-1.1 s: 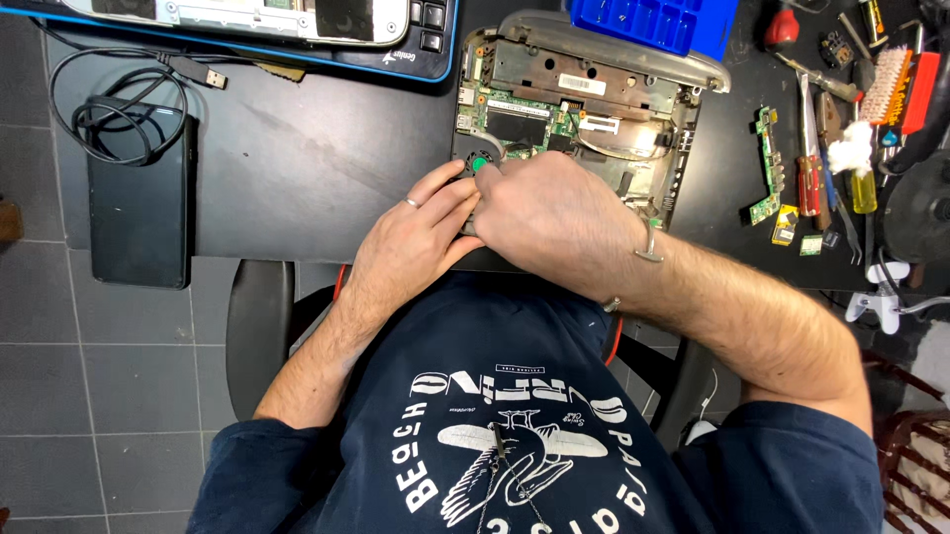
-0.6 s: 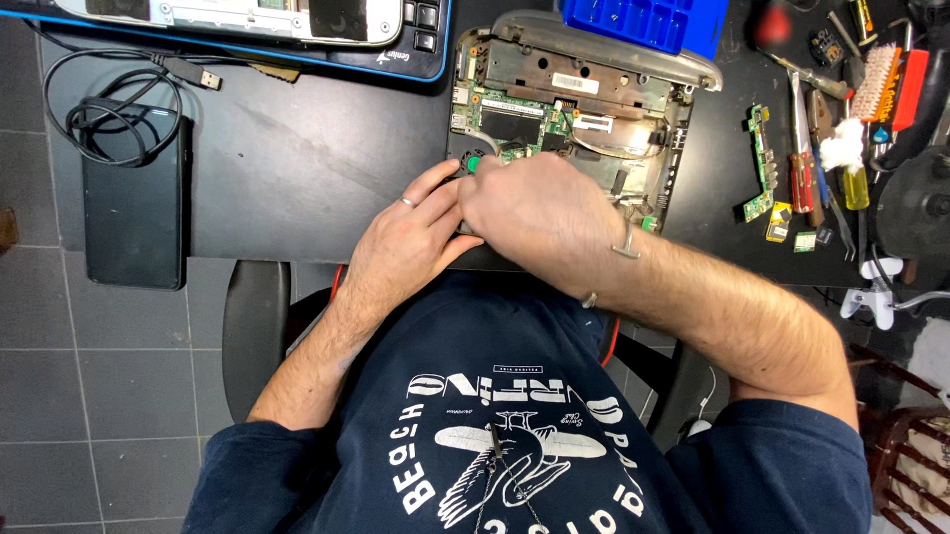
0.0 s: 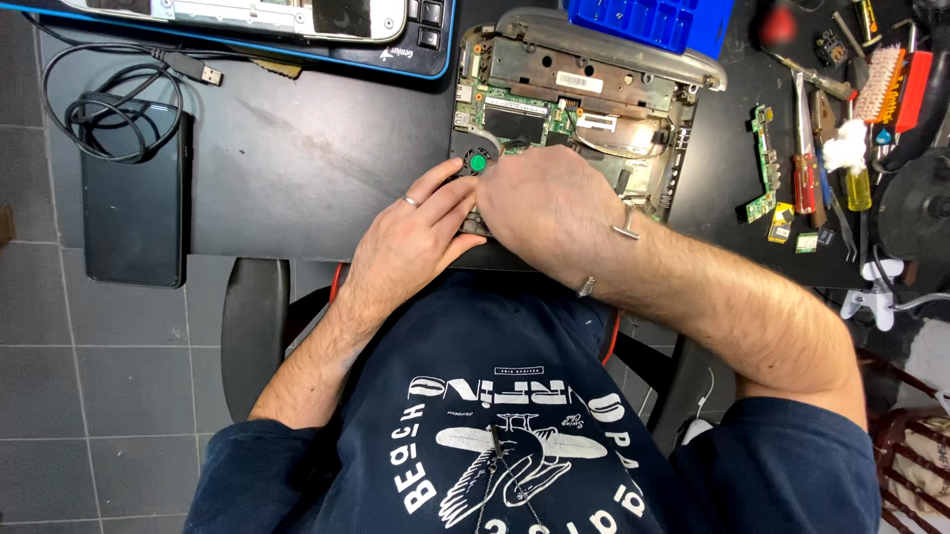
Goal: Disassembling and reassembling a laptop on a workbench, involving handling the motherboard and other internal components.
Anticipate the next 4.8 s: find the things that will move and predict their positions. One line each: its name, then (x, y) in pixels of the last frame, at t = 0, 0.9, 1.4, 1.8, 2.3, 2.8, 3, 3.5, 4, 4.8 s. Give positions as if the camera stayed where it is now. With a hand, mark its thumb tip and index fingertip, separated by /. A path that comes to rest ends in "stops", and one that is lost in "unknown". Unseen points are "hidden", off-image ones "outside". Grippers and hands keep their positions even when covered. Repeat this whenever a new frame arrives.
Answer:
right hand: (514, 200)/(521, 211) (492, 200)/(504, 213) (503, 195)/(535, 204) (491, 208)/(502, 225) (488, 187)/(506, 201) (488, 206)/(516, 233) (496, 197)/(521, 220) (491, 212)/(510, 225) (502, 187)/(520, 206) (514, 194)/(514, 208)

